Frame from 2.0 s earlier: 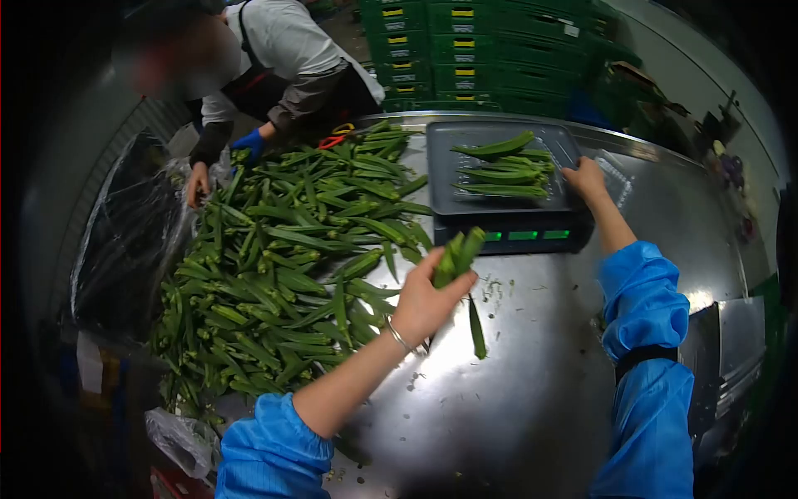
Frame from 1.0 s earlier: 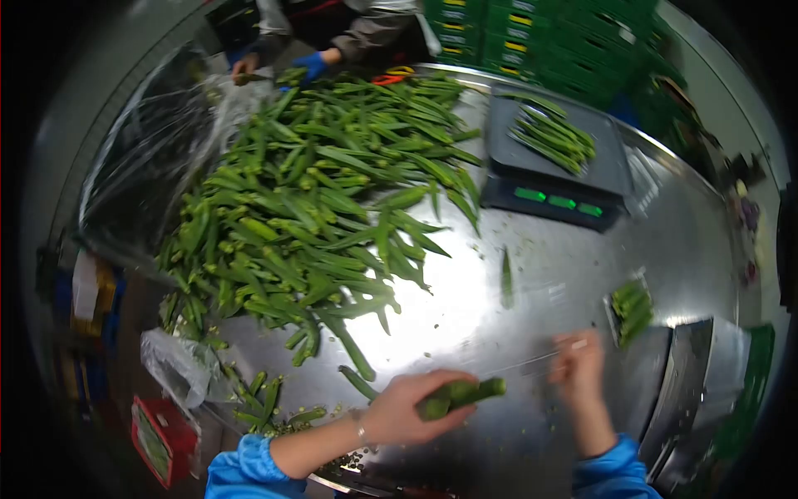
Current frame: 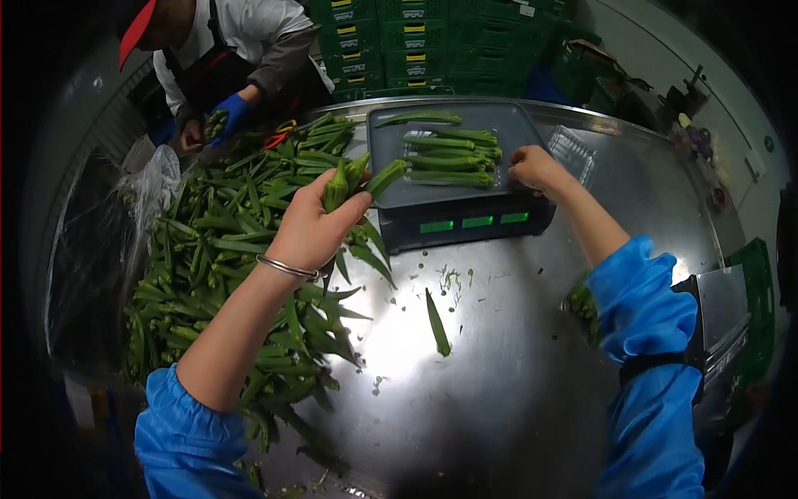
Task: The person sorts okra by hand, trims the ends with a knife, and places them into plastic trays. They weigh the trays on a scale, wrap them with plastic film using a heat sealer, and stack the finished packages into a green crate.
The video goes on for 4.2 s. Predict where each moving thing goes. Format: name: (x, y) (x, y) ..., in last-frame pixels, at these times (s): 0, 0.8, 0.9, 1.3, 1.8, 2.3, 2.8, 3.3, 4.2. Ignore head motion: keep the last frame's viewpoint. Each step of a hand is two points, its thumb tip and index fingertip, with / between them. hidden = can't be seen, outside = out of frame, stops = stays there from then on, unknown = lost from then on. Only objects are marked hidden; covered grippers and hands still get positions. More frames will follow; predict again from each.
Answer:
clear plastic tray of okra: (451, 157) (452, 164) (452, 164) (452, 164) (452, 163) (490, 158) (584, 416) (591, 415) (591, 415)
clear plastic tray of okra: (586, 306) (586, 306) (586, 306) (586, 306) (586, 306) (586, 306) (586, 306) (586, 297) (474, 155)
small bunch of okra: (357, 182) (292, 327) (290, 338) (232, 404) (288, 422) (322, 459) (371, 454) (431, 473) (419, 466)
slender okra pod: (420, 119) (443, 135) (460, 136) (461, 137) (461, 137) hidden hidden hidden hidden
left hand: (369, 201)/(367, 182) (301, 334)/(294, 312) (296, 349)/(288, 326) (238, 414)/(232, 399) (307, 434)/(299, 414) (349, 476)/(336, 447) (394, 471)/(387, 453) (436, 487)/(453, 463) (417, 482)/(419, 458)
right hand: (510, 167)/(515, 161) (468, 141)/(467, 125) (480, 154)/(486, 131) (614, 198)/(612, 202) (513, 169)/(516, 175) (545, 200)/(546, 197) (630, 426)/(627, 421) (641, 287)/(645, 274) (543, 178)/(542, 171)

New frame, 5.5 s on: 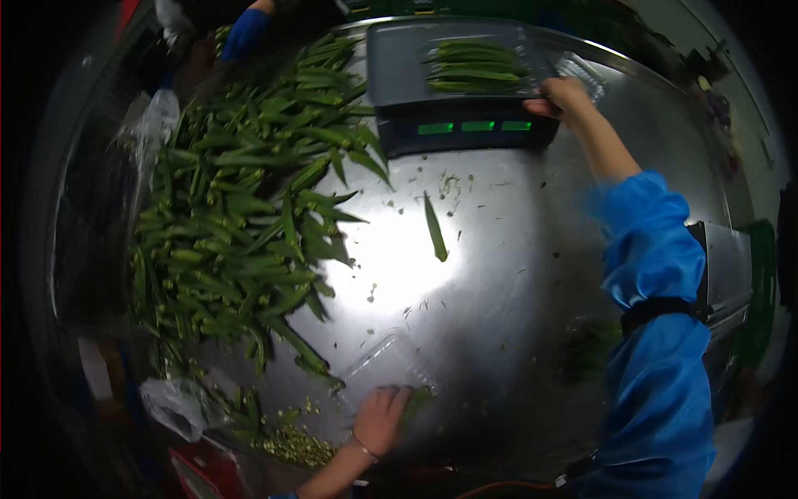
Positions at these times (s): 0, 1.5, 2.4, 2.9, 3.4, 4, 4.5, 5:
clear plastic tray of okra: (476, 67) hidden hidden hidden hidden hidden hidden (343, 81)
small bunch of okra: (416, 400) (396, 413) stops
bunch of long okra: hidden hidden hidden hidden (198, 378) (173, 385) (177, 390) (179, 366)
left hand: (398, 411)/(406, 389) (303, 411)/(284, 386) (213, 349)/(210, 334) (191, 348)/(182, 338) (193, 384)/(200, 371) (169, 391)/(172, 375) (175, 392)/(177, 381) (185, 368)/(177, 359)
right hand: (543, 87)/(539, 90) (278, 334)/(250, 312) (248, 311)/(252, 294) (202, 325)/(202, 317) (204, 362)/(207, 369) (212, 378)/(212, 359) (213, 335)/(207, 317) (215, 363)/(215, 353)

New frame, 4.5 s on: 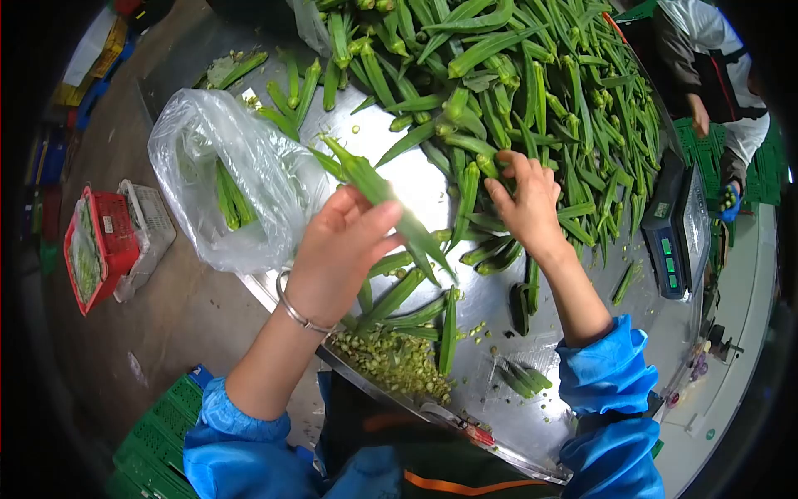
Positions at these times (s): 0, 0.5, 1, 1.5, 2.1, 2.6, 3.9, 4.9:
bunch of long okra: (380, 200) (382, 160) (382, 193) (426, 193) (397, 275) (378, 287) (345, 174) (543, 350)
long curved okra pod: hidden hidden (539, 89) (535, 148) hidden hidden hidden hidden
left hand: (386, 205)/(387, 181) (404, 171)/(393, 141) (407, 196)/(402, 172) (433, 183)/(441, 145) (401, 266)/(414, 251) (379, 280)/(385, 247) (333, 162)/(346, 125) (577, 405)/(585, 360)
right hand: (494, 187)/(505, 162) (483, 225)/(483, 209) (542, 110)/(555, 98) (552, 159)/(522, 155) (522, 69)/(521, 47) (486, 159)/(469, 125) (458, 154)/(463, 138) (568, 393)/(576, 369)

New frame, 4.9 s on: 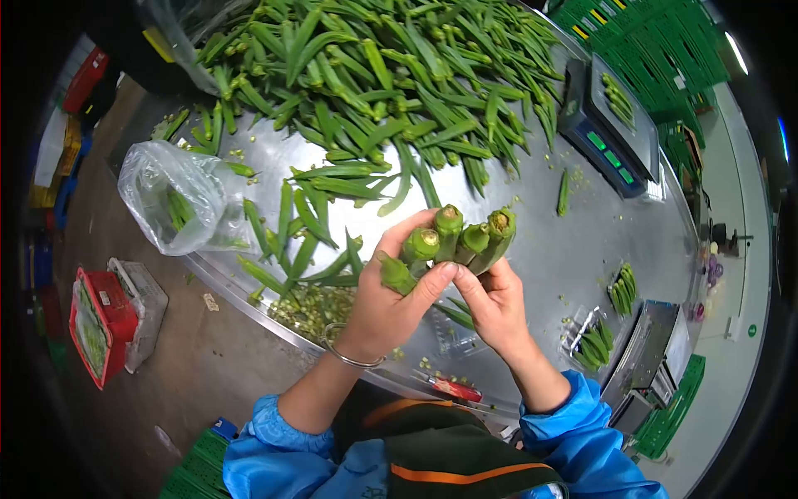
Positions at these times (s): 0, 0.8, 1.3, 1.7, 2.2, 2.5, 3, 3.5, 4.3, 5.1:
red-handled knife: (439, 383) (439, 383) (439, 383) (435, 382) (434, 402) (484, 360) (410, 390) (419, 379) (435, 389) (408, 362)
bunch of long okra: (430, 247) (448, 308) (488, 293) stops
thick okra pod: (495, 240) (546, 304) (572, 326) (466, 390) (412, 390) (408, 395) (423, 410) (426, 409) (425, 406) (467, 330)
left hand: (447, 268)/(430, 215) (484, 331)/(473, 300) (520, 349)/(517, 306) (477, 402)/(470, 376) (426, 402)/(418, 380) (422, 407)/(411, 382) (438, 416)/(426, 395) (440, 419)/(428, 397) (438, 419)/(428, 395) (458, 346)/(468, 316)
right hand: (455, 271)/(454, 243) (528, 333)/(511, 317) (553, 351)/(545, 345) (461, 395)/(460, 377) (466, 411)/(462, 402) (504, 410)/(497, 389) (477, 399)/(470, 382) (480, 391)/(471, 369) (480, 400)/(479, 376) (433, 384)/(431, 357)

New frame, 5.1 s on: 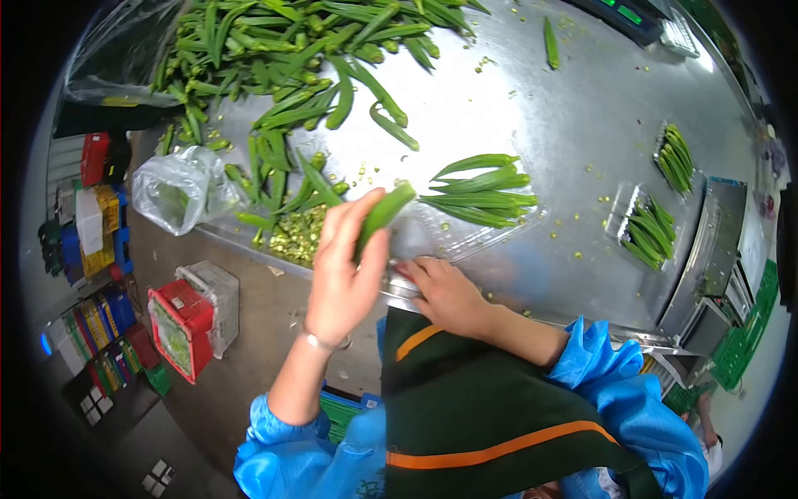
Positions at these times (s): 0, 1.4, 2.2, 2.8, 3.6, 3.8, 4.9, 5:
small okra pod: (550, 44) (544, 33) (327, 82) (215, 157) (204, 165) (191, 151) hidden hidden
large bunch of okra: hidden hidden hidden hidden (281, 80) (250, 97) (273, 224) (273, 220)
long okra pod: hidden hidden hidden hidden hidden hidden (244, 99) (227, 111)
left hand: (379, 234)/(377, 194) (339, 167)/(340, 138) (303, 90)/(311, 51) (249, 161)/(250, 153) (233, 166)/(235, 160) (227, 155)/(219, 139) (268, 231)/(271, 218) (266, 230)/(269, 216)
right hand: (421, 292)/(409, 260) (552, 57)/(567, 53) (372, 73)/(364, 95) (307, 34)/(306, 27) (284, 89)/(295, 77) (247, 106)/(254, 104) (251, 112)/(259, 103) (226, 115)/(235, 116)

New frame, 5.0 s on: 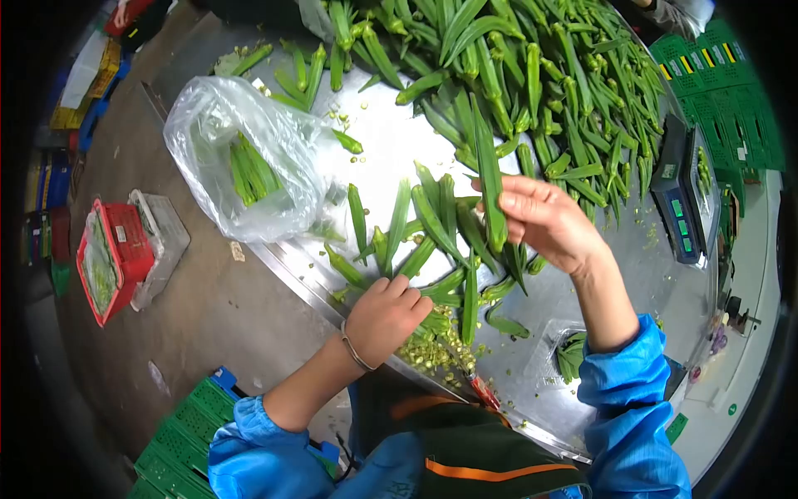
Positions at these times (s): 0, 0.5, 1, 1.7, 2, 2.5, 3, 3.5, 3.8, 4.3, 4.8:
large bunch of okra: (424, 318) (357, 263) (362, 250) (358, 197) (339, 207) (377, 212) (373, 266) (378, 285) (394, 283) (334, 317) (303, 327)
long okra pod: (490, 181) (457, 250) hidden hidden hidden hidden hidden hidden hidden hidden hidden
curved okra pod: hidden hidden hidden hidden hidden (444, 208) (269, 100) stops
stemmed okra pod: hidden hidden hidden hidden hidden hidden hidden (488, 288) (477, 282) (490, 244) hidden
left hand: (406, 322)/(418, 309) (407, 292)/(388, 240) (382, 281)/(385, 233) (359, 197)/(371, 163) (321, 207)/(359, 161) (392, 243)/(418, 181) (397, 280)/(388, 229) (388, 308)/(392, 242) (413, 308)/(401, 258) (345, 342)/(342, 278) (307, 345)/(306, 283)
right hand: (503, 197)/(482, 189) (472, 256)/(464, 244) (439, 37)/(497, 11) (411, 230)/(400, 184) (431, 106)/(418, 90) (425, 190)/(449, 150) (288, 106)/(314, 73) (499, 286)/(479, 277) (474, 300)/(473, 278) (487, 268)/(498, 253) (479, 332)/(491, 322)

